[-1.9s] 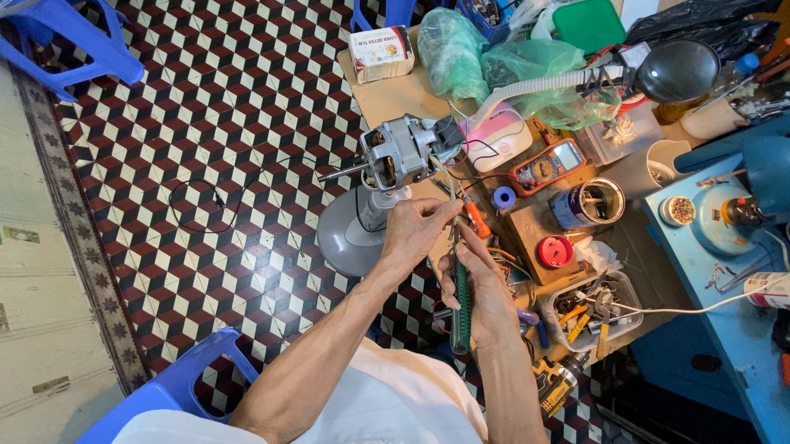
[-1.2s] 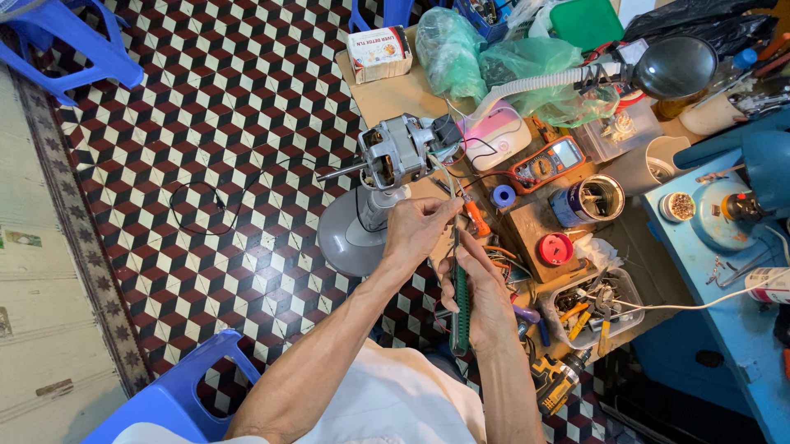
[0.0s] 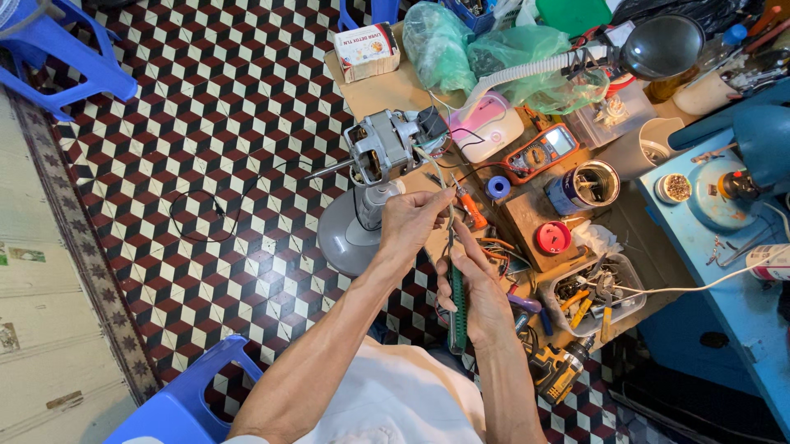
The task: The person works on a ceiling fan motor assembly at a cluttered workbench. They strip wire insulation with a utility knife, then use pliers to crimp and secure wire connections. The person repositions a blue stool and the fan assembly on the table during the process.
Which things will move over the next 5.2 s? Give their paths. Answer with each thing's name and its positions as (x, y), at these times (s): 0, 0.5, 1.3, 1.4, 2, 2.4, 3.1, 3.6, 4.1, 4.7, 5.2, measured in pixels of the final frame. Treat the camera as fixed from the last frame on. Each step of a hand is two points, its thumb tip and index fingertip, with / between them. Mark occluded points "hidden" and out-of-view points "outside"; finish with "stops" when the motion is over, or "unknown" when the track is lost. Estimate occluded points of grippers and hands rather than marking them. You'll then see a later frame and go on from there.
green utility knife: (457, 297) (454, 299) (475, 280) (475, 280) (475, 272) (470, 274) (476, 252) (470, 247) (438, 250) (458, 244) (488, 264)
cream sleeved motor wire bundle: (441, 175) (438, 177) (441, 178) (443, 178) (444, 185) (452, 182) (450, 183) (439, 189) (414, 186) (416, 191) (429, 184)
left hand: (449, 192)/(449, 211) (447, 191)/(446, 212) (449, 192)/(450, 212) (452, 195)/(451, 216) (443, 224)/(448, 225) (444, 225)/(450, 218) (445, 224)/(439, 215) (427, 220)/(430, 211) (414, 224)/(417, 214) (418, 226)/(420, 215) (434, 218)/(433, 210)
right hand: (459, 251)/(458, 221) (455, 251)/(453, 221) (460, 226)/(454, 228) (459, 228)/(453, 232) (460, 232)/(455, 233) (465, 227)/(457, 225) (453, 228)/(449, 227) (450, 238)/(452, 233) (424, 240)/(433, 242) (434, 239)/(430, 240) (470, 220)/(455, 219)

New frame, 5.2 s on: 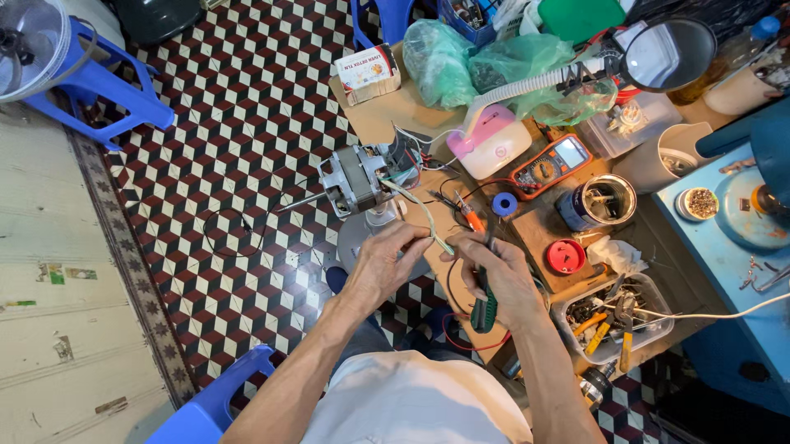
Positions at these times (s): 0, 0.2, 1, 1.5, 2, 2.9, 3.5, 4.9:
green utility knife: (486, 290) (486, 290) (478, 289) (476, 288) (475, 287) (484, 239) (455, 245) (524, 294)
cream sleeved motor wire bundle: (423, 208) (424, 208) (429, 204) (429, 204) (428, 201) (431, 192) (399, 197) (408, 204)
left hand: (427, 244)/(427, 235) (427, 245)/(427, 236) (432, 238)/(431, 230) (432, 237)/(430, 230) (434, 237)/(432, 229) (422, 223)/(431, 208) (406, 227)/(413, 226) (415, 239)/(417, 225)
right hand: (466, 244)/(452, 242) (473, 243)/(463, 244) (460, 246)/(454, 245) (461, 246)/(456, 245) (457, 243)/(453, 239) (455, 229)/(456, 232) (432, 243)/(430, 238) (425, 244)/(426, 238)

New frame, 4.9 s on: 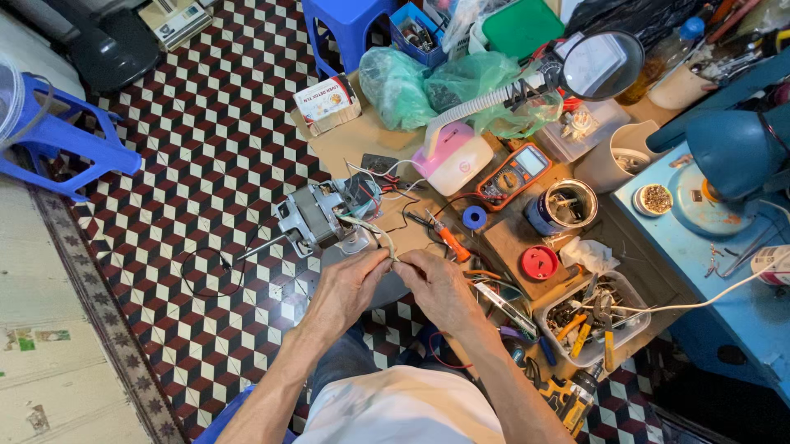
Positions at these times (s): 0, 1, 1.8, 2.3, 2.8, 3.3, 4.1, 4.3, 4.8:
green utility knife: (504, 305) (504, 305) (490, 308) (446, 321) (443, 324) (442, 318) (492, 333) (504, 303) (495, 315)
cream sleeved motor wire bundle: (377, 231) (391, 233) (393, 230) (388, 234) (386, 237) (389, 232) (377, 244) stops
left hand: (386, 265)/(388, 251) (393, 257)/(391, 248) (406, 251)/(404, 240) (408, 253)/(408, 248) (406, 254)/(407, 249) (410, 250)/(408, 247) (432, 273)/(433, 280) (484, 267)/(473, 253) (344, 244)/(354, 242)
right hand: (399, 269)/(400, 262) (504, 262)/(508, 253) (500, 292)/(482, 271) (425, 284)/(442, 229) (420, 284)/(421, 243) (423, 271)/(422, 239) (468, 289)/(486, 258) (492, 295)/(508, 264) (412, 269)/(407, 264)

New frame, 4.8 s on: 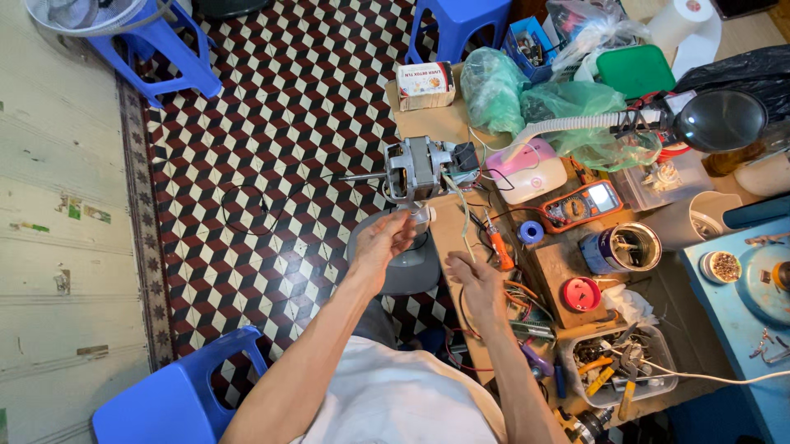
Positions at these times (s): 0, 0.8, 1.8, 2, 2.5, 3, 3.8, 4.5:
green utility knife: (528, 329) (528, 329) (528, 329) (526, 327) (516, 327) (504, 316) (441, 241) (430, 240)
short white wire: hidden (420, 221) (417, 211) (418, 206) (403, 202) (424, 206) (443, 188) (445, 189)
left hand: (401, 216)/(408, 218) (402, 204)/(410, 210) (408, 208)/(412, 213) (404, 202)/(403, 205) (392, 199)/(396, 199) (412, 202)/(419, 202) (440, 193)/(447, 189) (442, 195)/(449, 191)
right hand: (454, 261)/(448, 256) (435, 263)/(428, 257) (487, 331)/(487, 325) (520, 333)/(522, 327) (515, 332)/(516, 311) (505, 328)/(515, 314) (464, 251)/(474, 216) (457, 245)/(464, 210)

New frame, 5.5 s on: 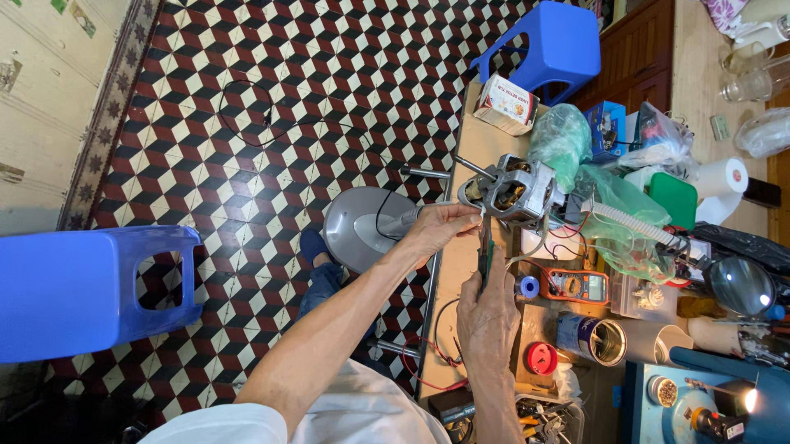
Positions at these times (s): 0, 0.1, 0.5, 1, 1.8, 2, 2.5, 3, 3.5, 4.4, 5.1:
green utility knife: (485, 257) (485, 257) (486, 254) (485, 253) (484, 253) (484, 253) (483, 252) (483, 253) (481, 253) (510, 342) (510, 342)
short white wire: (481, 212) (481, 213) (480, 218) (478, 217) (479, 218) (479, 217) (480, 216) (480, 217) (478, 218) (457, 224) (460, 218)
left hand: (477, 218)/(480, 215) (476, 217)/(480, 217) (482, 204)/(470, 225) (479, 200)/(474, 211) (480, 203)/(476, 210) (481, 203)/(475, 211) (481, 203)/(475, 211) (484, 204)/(472, 215) (480, 204)/(470, 214) (457, 216)/(455, 218) (449, 220)/(457, 209)
right hand: (476, 277)/(500, 248) (475, 278)/(499, 248) (478, 274)/(498, 246) (480, 271)/(498, 240) (477, 274)/(495, 244) (478, 275)/(495, 245) (477, 275)/(496, 247) (477, 277)/(495, 250) (473, 286)/(490, 258) (472, 253)/(467, 247) (461, 224)/(457, 220)

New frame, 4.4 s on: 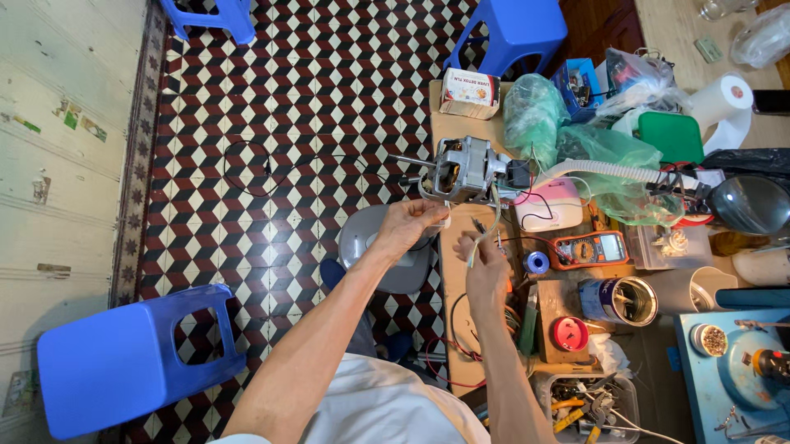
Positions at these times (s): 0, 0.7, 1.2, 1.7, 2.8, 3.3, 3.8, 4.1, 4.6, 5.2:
short white wire: (447, 218) (446, 212) (443, 211) (439, 209) (426, 202) (425, 206) (423, 207) (428, 210) (437, 215) (442, 212)
left hand: (443, 211)/(445, 213) (433, 216)/(439, 204) (434, 210)/(436, 210) (430, 208)/(431, 201) (414, 210)/(416, 200) (421, 206)/(416, 206) (418, 205)/(414, 202) (436, 207)/(432, 218) (429, 213)/(431, 212) (437, 208)/(440, 209)
right hand: (469, 243)/(465, 239) (448, 217)/(446, 215) (456, 217)/(452, 214) (445, 215)/(438, 209) (435, 204)/(439, 199) (441, 208)/(447, 197) (433, 207)/(426, 203) (443, 216)/(437, 210) (445, 217)/(450, 218) (451, 214)/(455, 213)

